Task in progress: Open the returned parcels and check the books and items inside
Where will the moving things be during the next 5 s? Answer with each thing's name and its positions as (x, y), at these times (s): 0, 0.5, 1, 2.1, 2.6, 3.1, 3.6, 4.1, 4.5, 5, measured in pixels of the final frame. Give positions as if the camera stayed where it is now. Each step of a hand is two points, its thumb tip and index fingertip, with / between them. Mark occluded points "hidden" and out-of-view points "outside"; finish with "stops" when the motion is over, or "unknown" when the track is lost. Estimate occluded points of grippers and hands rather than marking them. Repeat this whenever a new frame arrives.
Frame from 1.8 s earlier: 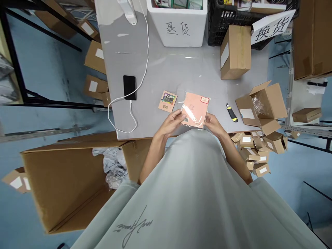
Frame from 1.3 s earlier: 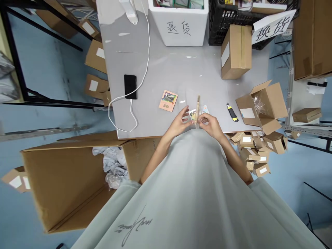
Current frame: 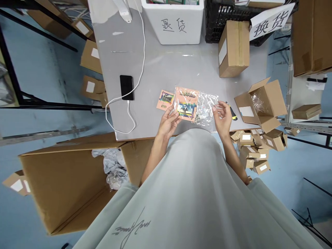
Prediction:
small peach-pink book: (186, 104) (184, 109) (173, 128) (205, 127) (213, 126) (210, 131) (208, 127) (215, 123) (223, 119) (237, 123)
clear plastic wrap: (204, 108) (203, 115) (185, 126) (201, 126) (206, 123) (204, 125) (201, 120) (206, 113) (212, 112) (216, 117)
left hand: (179, 113)/(175, 106) (179, 116)/(176, 110) (188, 130)/(186, 120) (198, 122)/(194, 125) (196, 120)/(192, 122) (204, 124)/(201, 124) (189, 119)/(186, 120) (199, 118)/(193, 116) (198, 118)/(194, 121) (198, 117)/(194, 120)
right hand: (213, 108)/(215, 102) (209, 110)/(202, 114) (186, 121)/(189, 120) (205, 126)/(209, 131) (215, 125)/(220, 130) (206, 123)/(208, 127) (216, 117)/(217, 120) (218, 117)/(217, 120) (233, 109)/(230, 112) (240, 107)/(238, 110)

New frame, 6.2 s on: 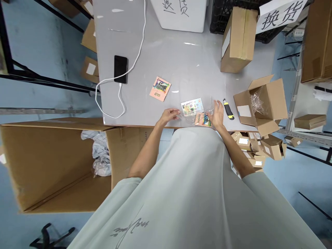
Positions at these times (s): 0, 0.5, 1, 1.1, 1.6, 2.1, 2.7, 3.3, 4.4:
small peach-pink book: (203, 120) (203, 120) (203, 120) (203, 120) (203, 120) (194, 119) (191, 121) stops
clear plastic wrap: (197, 117) (190, 119) (188, 119) (188, 118) (186, 116) (188, 115) stops
left hand: (182, 112)/(179, 112) (181, 113)/(179, 112) (180, 111)/(181, 113) (181, 112)/(181, 113) (188, 114)/(174, 103) (185, 115)/(177, 104) (184, 114)/(176, 106) (183, 115)/(176, 108) (188, 116)/(181, 109)
right hand: (208, 112)/(212, 102) (189, 113)/(185, 112) (188, 107)/(187, 111) (188, 105)/(188, 110) (181, 108)/(186, 113) (186, 105)/(192, 112) (186, 104)/(188, 109) (185, 108)/(191, 111) (191, 106)/(191, 108)

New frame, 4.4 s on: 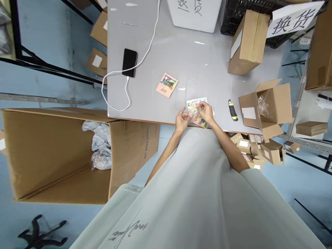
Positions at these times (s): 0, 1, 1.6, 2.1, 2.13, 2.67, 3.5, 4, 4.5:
small peach-pink book: (200, 120) (200, 120) (201, 120) (209, 110) (210, 108) (212, 105) (210, 105) (212, 107) (211, 108)
clear plastic wrap: (194, 114) (190, 116) (196, 114) (203, 105) (204, 104) (205, 101) (204, 102) (205, 104) (205, 104)
left hand: (193, 114)/(186, 107) (187, 122)/(183, 117) (183, 118)/(181, 115) (189, 107)/(185, 110) (189, 106)/(186, 110) (194, 107)/(192, 106) (196, 112)/(197, 107) (197, 110)/(198, 109) (197, 108)/(200, 109)
right hand: (196, 105)/(196, 107) (193, 110)/(194, 109) (211, 104)/(212, 101) (219, 101)/(219, 102) (220, 100)/(220, 100) (195, 110)/(194, 111) (205, 111)/(204, 113) (204, 115)/(204, 111) (204, 108)/(205, 111)

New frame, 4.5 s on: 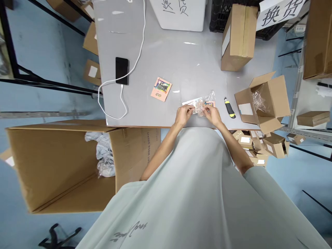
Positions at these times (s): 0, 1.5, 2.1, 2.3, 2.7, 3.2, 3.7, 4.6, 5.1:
small peach-pink book: (205, 108) (203, 118) (219, 106) (220, 108) (219, 109) (215, 110) (203, 109) (195, 109) (197, 106)
clear plastic wrap: (201, 104) (198, 109) (207, 97) (207, 98) (205, 102) (200, 105) (198, 106) (194, 108) (194, 105)
left hand: (193, 109)/(196, 109) (189, 108)/(188, 112) (175, 107)/(174, 107) (174, 103)/(180, 108) (179, 107)/(177, 109) (181, 107)/(180, 109) (190, 107)/(189, 109) (187, 100)/(183, 107) (190, 104)/(188, 107)
right hand: (200, 108)/(201, 112) (198, 107)/(199, 114) (236, 101)/(232, 99) (237, 102)/(234, 100) (237, 104)/(233, 105) (228, 107)/(225, 107) (218, 109)/(216, 112) (208, 99)/(212, 98) (196, 106)/(199, 109)

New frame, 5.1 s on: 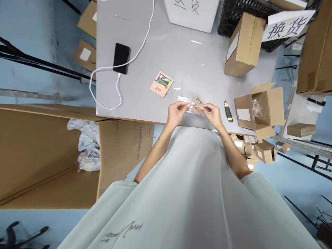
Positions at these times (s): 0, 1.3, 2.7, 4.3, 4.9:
small peach-pink book: (198, 106) (203, 103) (197, 112) (175, 101) (175, 101)
clear plastic wrap: (196, 105) (201, 104) (203, 109) (238, 111) (280, 115)
left hand: (192, 104)/(189, 106) (196, 113)/(199, 113) (194, 115)/(191, 116) (218, 112)/(220, 97) (263, 118)/(269, 111)
right hand: (198, 106)/(199, 109) (205, 102)/(204, 106) (207, 108)/(207, 110) (245, 141)/(246, 139) (262, 117)/(264, 110)

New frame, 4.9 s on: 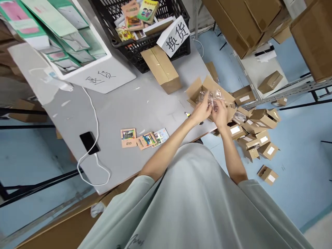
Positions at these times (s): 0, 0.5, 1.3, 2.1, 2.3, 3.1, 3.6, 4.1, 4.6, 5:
small peach-pink book: (146, 140) (146, 140) (146, 140) (116, 154) (77, 176) (77, 176) (77, 176) (77, 176) (77, 176) hidden
clear plastic wrap: (214, 99) (206, 103) (200, 108) stops
small light-blue picture book with pink back: (161, 136) (161, 136) (162, 136) (165, 140) (149, 150) (132, 152) (127, 154) (114, 161) (118, 161) (120, 158)
left hand: (212, 107)/(213, 97) (181, 114)/(181, 111) (148, 145)/(146, 147) (144, 152)/(140, 141) (136, 157)/(140, 149) (116, 165)/(117, 159) (108, 166)/(108, 157) (74, 173)/(113, 158) (89, 172)/(114, 160) (87, 175)/(109, 160)
right hand: (211, 107)/(208, 100) (205, 113)/(202, 110) (159, 136)/(157, 128) (161, 145)/(160, 143) (138, 153)/(141, 147) (118, 166)/(129, 153) (112, 165)/(120, 154) (104, 185)/(106, 169) (94, 193)/(109, 165) (108, 170)/(122, 165)

